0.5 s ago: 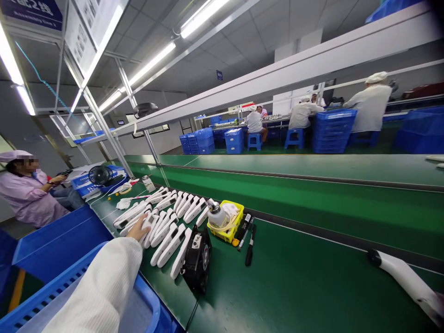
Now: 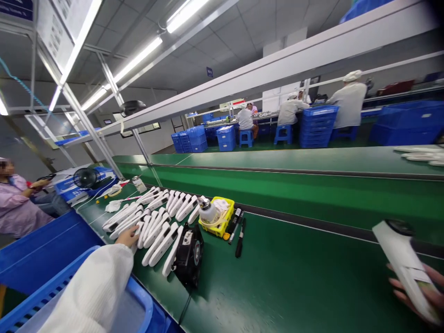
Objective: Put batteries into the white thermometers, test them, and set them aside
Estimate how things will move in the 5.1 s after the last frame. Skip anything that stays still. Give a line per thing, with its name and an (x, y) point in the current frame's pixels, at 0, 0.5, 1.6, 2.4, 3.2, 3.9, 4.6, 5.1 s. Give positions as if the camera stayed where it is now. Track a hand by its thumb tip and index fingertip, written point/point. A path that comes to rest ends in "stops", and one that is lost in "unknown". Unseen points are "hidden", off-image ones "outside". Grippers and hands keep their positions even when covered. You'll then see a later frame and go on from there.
white thermometer: (400, 285) (433, 317) (373, 316) (374, 320) (348, 293) (348, 297) (347, 300) (341, 301)
left hand: (142, 227)/(140, 226) (256, 217)/(253, 200) (350, 296)/(326, 251) (357, 306)/(330, 253) (356, 302)/(308, 234) (360, 307)/(314, 238) (360, 309)/(318, 241) (355, 317)/(310, 240)

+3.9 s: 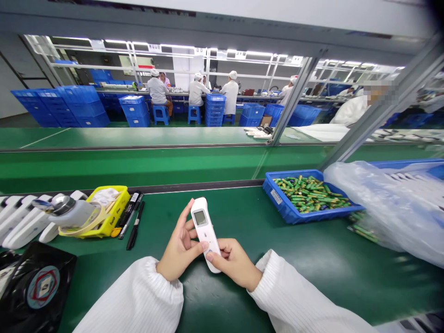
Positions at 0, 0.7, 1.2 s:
left hand: (209, 240)/(191, 200) (209, 241)/(194, 201) (206, 249)/(189, 202)
right hand: (205, 253)/(212, 263) (204, 252)/(213, 265) (201, 262)/(209, 268)

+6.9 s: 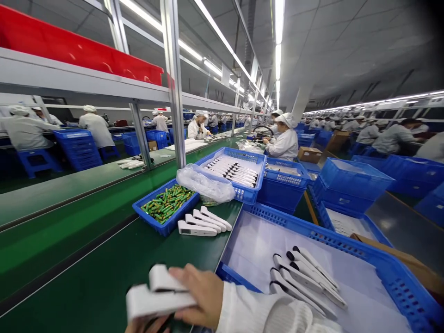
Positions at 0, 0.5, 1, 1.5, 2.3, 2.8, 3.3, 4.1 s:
white thermometer: (160, 303) outside outside outside outside outside outside outside
white thermometer: (170, 280) (176, 246) hidden hidden (159, 254) stops
pair of green batteries: hidden hidden hidden (139, 206) outside outside outside outside
right hand: (172, 321)/(170, 267) (190, 237)/(187, 235) (151, 214)/(152, 207) (139, 196)/(142, 195) outside outside outside outside

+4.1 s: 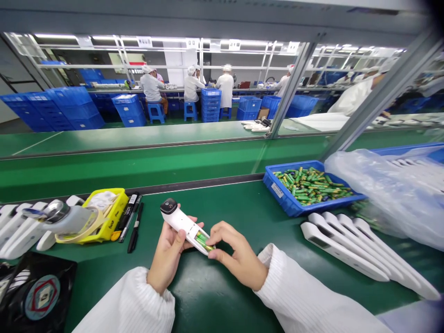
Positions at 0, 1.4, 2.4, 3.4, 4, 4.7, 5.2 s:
white thermometer: (187, 228) (157, 211) (153, 221) stops
white thermometer: (341, 251) (301, 243) (225, 247) (195, 252) (201, 241) (198, 246) (200, 247)
pair of green batteries: (204, 241) hidden (151, 234) stops
pair of green batteries: hidden hidden (292, 179) (232, 221) (271, 190) (223, 256) (223, 256)
left hand: (185, 226)/(178, 205) (159, 218)/(157, 202) (211, 245)/(208, 225) (187, 224)/(196, 220) (197, 229)/(200, 225) (199, 237)/(197, 224) (198, 236)/(197, 225)
right hand: (208, 250)/(209, 247) (296, 246)/(290, 236) (287, 177)/(288, 176) (233, 213)/(235, 216) (265, 191)/(267, 187) (208, 256)/(209, 258) (210, 257)/(210, 258)

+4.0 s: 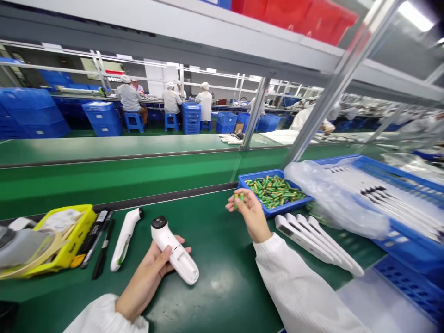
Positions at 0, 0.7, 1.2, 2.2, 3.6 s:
white thermometer: (174, 251) (171, 256) (173, 256) (177, 261) (169, 249)
pair of green batteries: (239, 197) (199, 265) (199, 264) (204, 269) (187, 262)
left hand: (173, 241)/(176, 237) (173, 248)/(173, 235) (173, 247)/(173, 236) (177, 251)/(175, 240) (168, 245)/(156, 220)
right hand: (235, 198)/(237, 194) (183, 267)/(185, 269) (185, 267)/(185, 269) (191, 271)/(191, 273) (185, 275)/(197, 259)

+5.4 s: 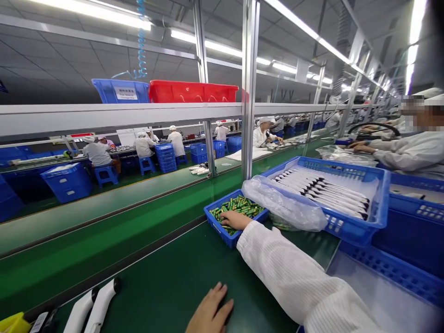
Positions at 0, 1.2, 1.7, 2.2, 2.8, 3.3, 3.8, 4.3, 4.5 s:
white thermometer: hidden hidden outside outside (110, 332) (110, 330) (113, 318) (107, 318) (108, 325)
pair of green batteries: hidden (231, 205) (174, 253) (152, 314) (158, 315) (156, 316) (154, 310) (145, 318) (149, 326)
right hand: (219, 223)/(219, 221) (227, 202)/(227, 201) (175, 248)/(179, 251) (148, 306)/(151, 318) (154, 332)/(150, 323) (152, 329)/(143, 331) (166, 290)/(163, 291) (150, 329)/(157, 326) outside/(164, 318)

